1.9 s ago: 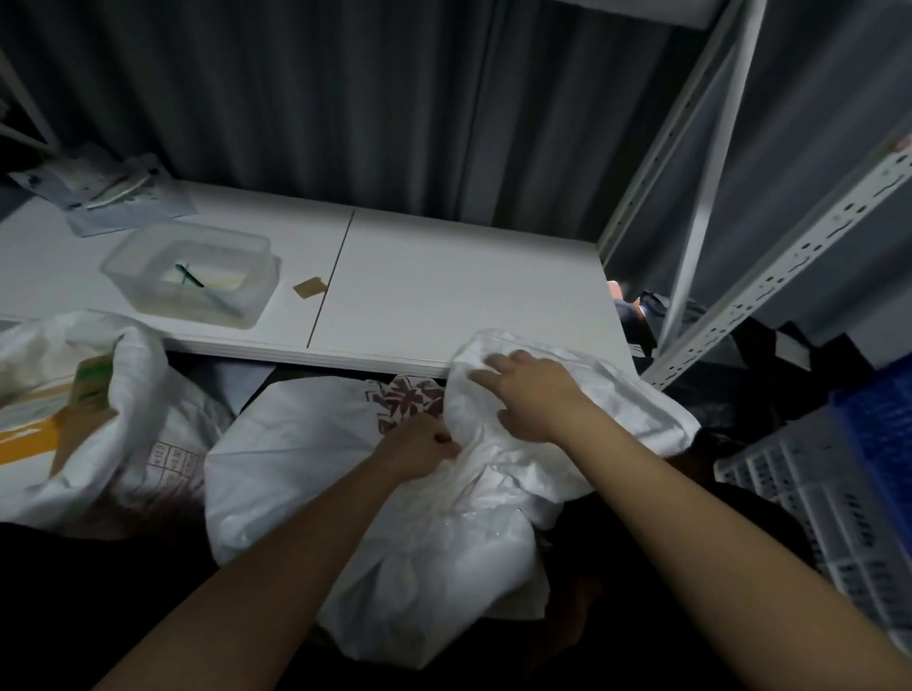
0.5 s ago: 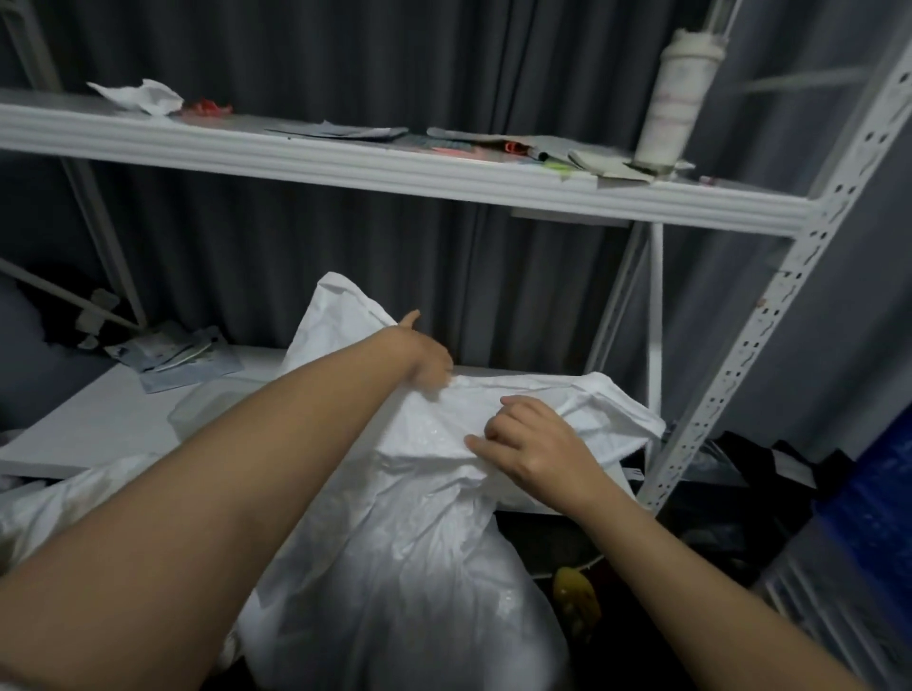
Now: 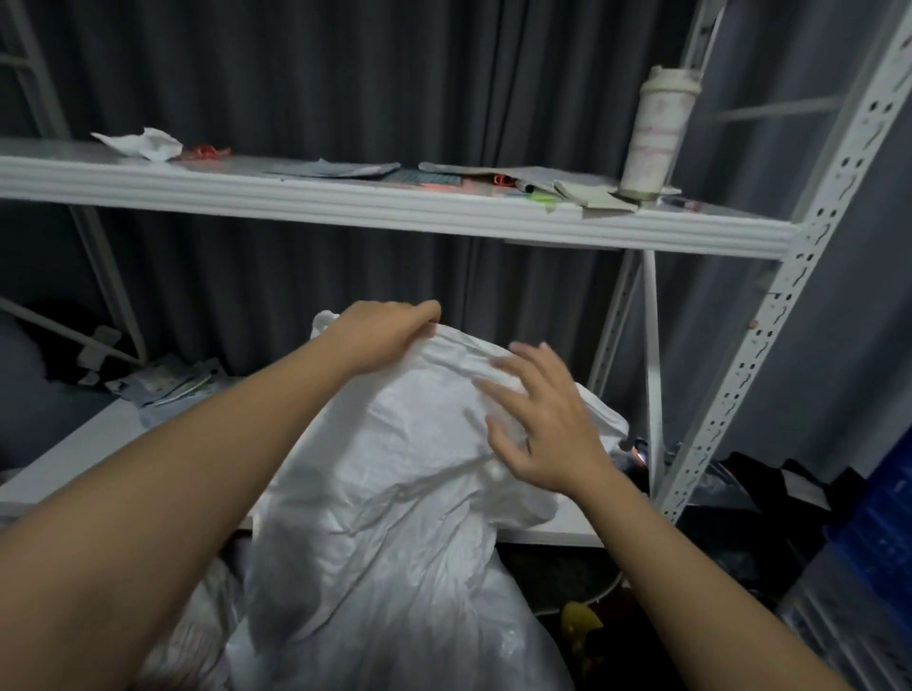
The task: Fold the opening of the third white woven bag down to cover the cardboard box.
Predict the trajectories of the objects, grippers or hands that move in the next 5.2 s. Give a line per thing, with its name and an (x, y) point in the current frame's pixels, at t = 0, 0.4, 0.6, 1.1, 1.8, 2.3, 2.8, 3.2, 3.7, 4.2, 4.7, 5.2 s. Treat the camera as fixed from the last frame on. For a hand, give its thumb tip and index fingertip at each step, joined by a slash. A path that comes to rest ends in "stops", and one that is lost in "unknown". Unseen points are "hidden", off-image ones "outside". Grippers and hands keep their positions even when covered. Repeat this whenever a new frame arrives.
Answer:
white woven bag: (406, 506) (394, 449) (369, 450) (373, 426) (363, 455) (363, 468) (361, 479) (383, 584) (383, 648) (395, 670) (362, 690) outside
left hand: (423, 321)/(423, 322) (361, 220)/(364, 208) (298, 206)/(291, 196) (282, 235)/(263, 223) (365, 250)/(334, 230) (359, 283)/(329, 294) (344, 294)/(343, 281) (348, 465)/(371, 458) (370, 479)/(336, 495) (334, 506)/(314, 530) (270, 501)/(250, 541) (309, 483)/(283, 493)
right hand: (486, 410)/(479, 373) (460, 303)/(461, 282) (445, 301)/(468, 323) (474, 235)/(498, 241) (408, 272)/(422, 288) (437, 294)/(420, 284) (396, 320)/(410, 349) (406, 506)/(404, 500) (371, 540)/(366, 544) (411, 461)/(415, 445) (330, 494)/(350, 459) (339, 530)/(353, 511)

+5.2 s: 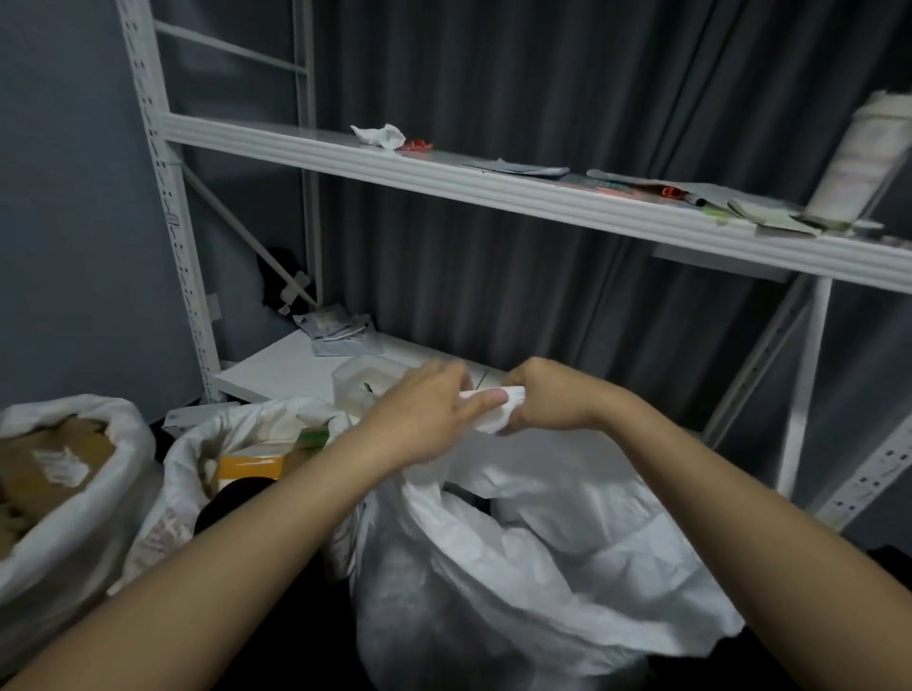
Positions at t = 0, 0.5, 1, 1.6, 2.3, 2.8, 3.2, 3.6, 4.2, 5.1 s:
white woven bag: (513, 556) (513, 554) (498, 574) (497, 572) (489, 543) (472, 525) (481, 512) (507, 506) (509, 498) (445, 453)
left hand: (494, 385)/(466, 392) (462, 332)/(435, 385) (525, 383)/(482, 405) (547, 402)/(504, 410) (527, 372)/(482, 399) (575, 419)/(535, 404) (536, 332)/(500, 329) (579, 320)/(540, 339) (608, 316)/(569, 331) (461, 344)/(466, 344)
right hand: (499, 430)/(512, 419) (500, 405)/(519, 399) (498, 457)/(525, 446) (536, 425)/(558, 460) (558, 420)/(579, 440) (573, 405)/(570, 435) (629, 405)/(670, 422) (659, 379)/(669, 378) (641, 386)/(633, 407) (535, 333)/(510, 323)

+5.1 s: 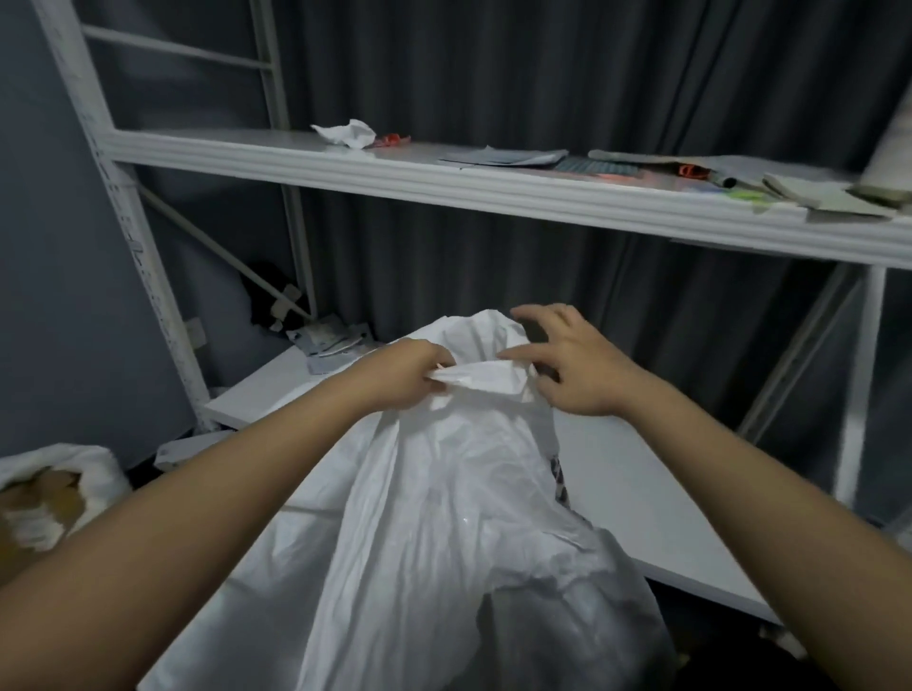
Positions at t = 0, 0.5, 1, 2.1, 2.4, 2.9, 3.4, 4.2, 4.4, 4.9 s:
white woven bag: (428, 527) (478, 414) (494, 468) (506, 484) (512, 485) (510, 484) (522, 484) (529, 489) (536, 490) (526, 472)
left hand: (442, 387)/(449, 385) (486, 329)/(453, 318) (496, 303)/(457, 318) (557, 330)/(503, 328) (551, 334)/(497, 338) (521, 330)/(501, 324) (567, 348)/(520, 334) (562, 338)/(507, 324) (578, 330)/(529, 314) (537, 315)/(495, 318)
right hand: (531, 368)/(500, 356) (553, 308)/(574, 325) (600, 325)/(618, 339) (613, 364)/(607, 324) (611, 344)/(605, 337) (583, 346)/(574, 320) (575, 341)/(569, 346) (625, 323)/(627, 332) (614, 326)/(606, 329) (665, 323)/(616, 294)

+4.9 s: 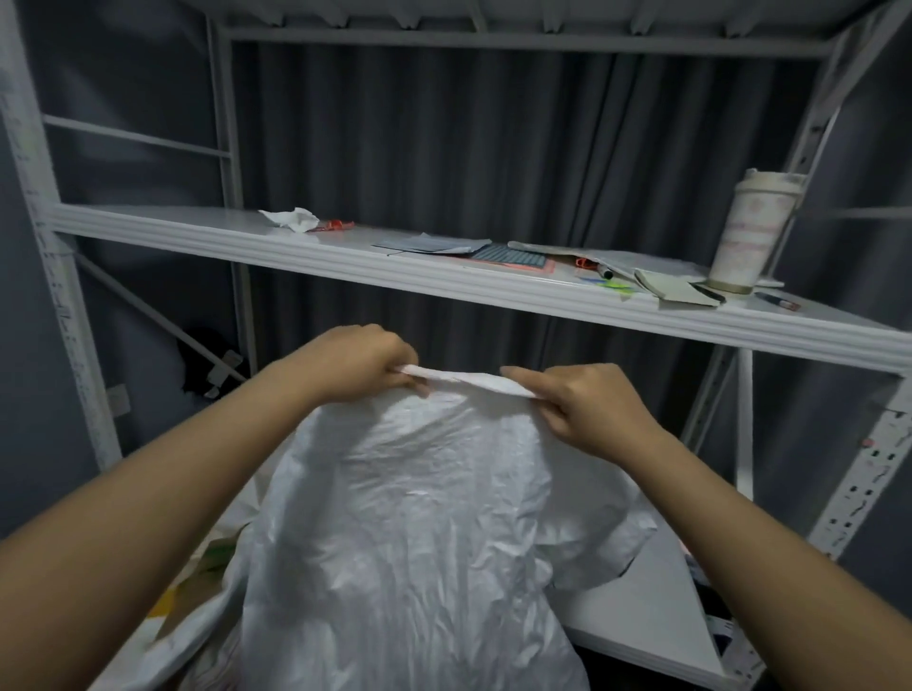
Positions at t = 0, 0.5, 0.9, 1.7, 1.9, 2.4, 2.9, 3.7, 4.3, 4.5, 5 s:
white woven bag: (420, 527) (419, 541) (433, 550) (439, 558) (436, 550) (440, 557) (439, 596) outside outside outside outside
left hand: (433, 384)/(399, 386) (460, 385)/(422, 377) (465, 392)/(437, 382) (425, 413)/(399, 427) (416, 380)/(418, 377) (442, 401)/(424, 397) (429, 434)/(406, 396) (436, 518)/(436, 501) (420, 590)/(390, 560) (392, 615)/(391, 593) (405, 587)/(381, 596)
right hand: (533, 390)/(499, 366) (477, 380)/(468, 389) (482, 388)/(483, 409) (521, 401)/(506, 391) (468, 402)/(466, 411) (471, 414)/(457, 428) (483, 459)/(493, 457) (423, 572)/(439, 567) (465, 545)/(448, 529) (438, 558)/(455, 559) (405, 584)/(415, 575)

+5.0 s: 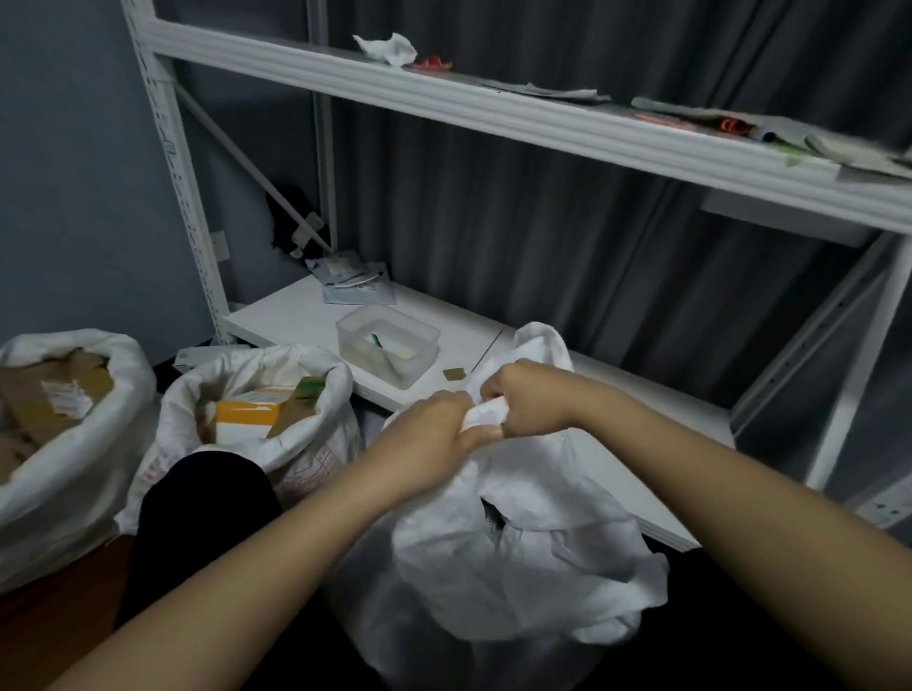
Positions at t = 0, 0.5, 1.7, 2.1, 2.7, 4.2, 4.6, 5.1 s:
white woven bag: (499, 541) (480, 544) (481, 563) (475, 570) (492, 542) (465, 582) (458, 586) (460, 561)
left hand: (497, 422)/(471, 427) (436, 383)/(437, 409) (454, 362)/(417, 414) (452, 361)/(399, 401) (488, 329)/(440, 299) (567, 424)/(520, 409) (586, 456)/(529, 441) (589, 411)/(547, 413)
right hand: (491, 423)/(503, 416) (483, 399)/(488, 385) (455, 457)/(467, 431) (479, 463)/(487, 444) (517, 330)/(547, 318) (536, 475)/(542, 479) (573, 474)/(568, 492) (598, 471)/(612, 509)

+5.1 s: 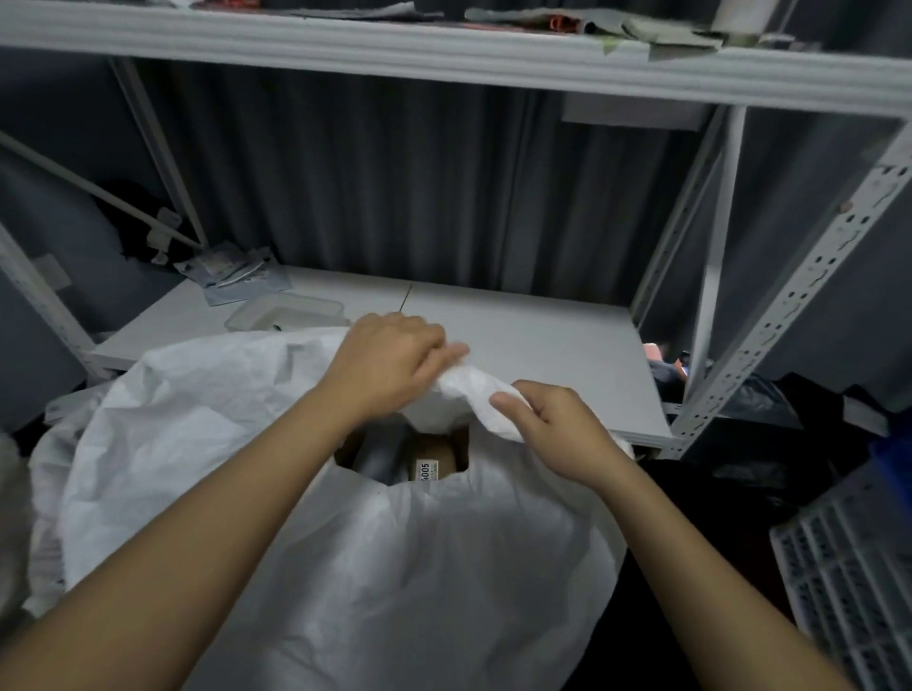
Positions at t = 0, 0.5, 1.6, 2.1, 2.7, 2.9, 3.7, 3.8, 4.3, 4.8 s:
white woven bag: (378, 520) (387, 511) (359, 427) (363, 405) (375, 412) (368, 417) (385, 397) (384, 397) (381, 396) (391, 392)
left hand: (464, 340)/(434, 353) (490, 383)/(453, 364) (375, 277)/(365, 270) (398, 217)/(405, 238) (395, 241)/(408, 242) (386, 238)/(388, 253) (401, 232)/(417, 248) (407, 220)/(422, 245) (402, 226)/(414, 232) (401, 222)/(407, 226)
right hand: (492, 394)/(514, 425) (505, 388)/(496, 402) (392, 282)/(385, 285) (407, 243)/(412, 217) (404, 265)/(405, 248) (405, 245)/(411, 244) (413, 265)/(398, 259) (413, 255)/(405, 234) (400, 258)/(401, 236) (404, 247)/(420, 201)

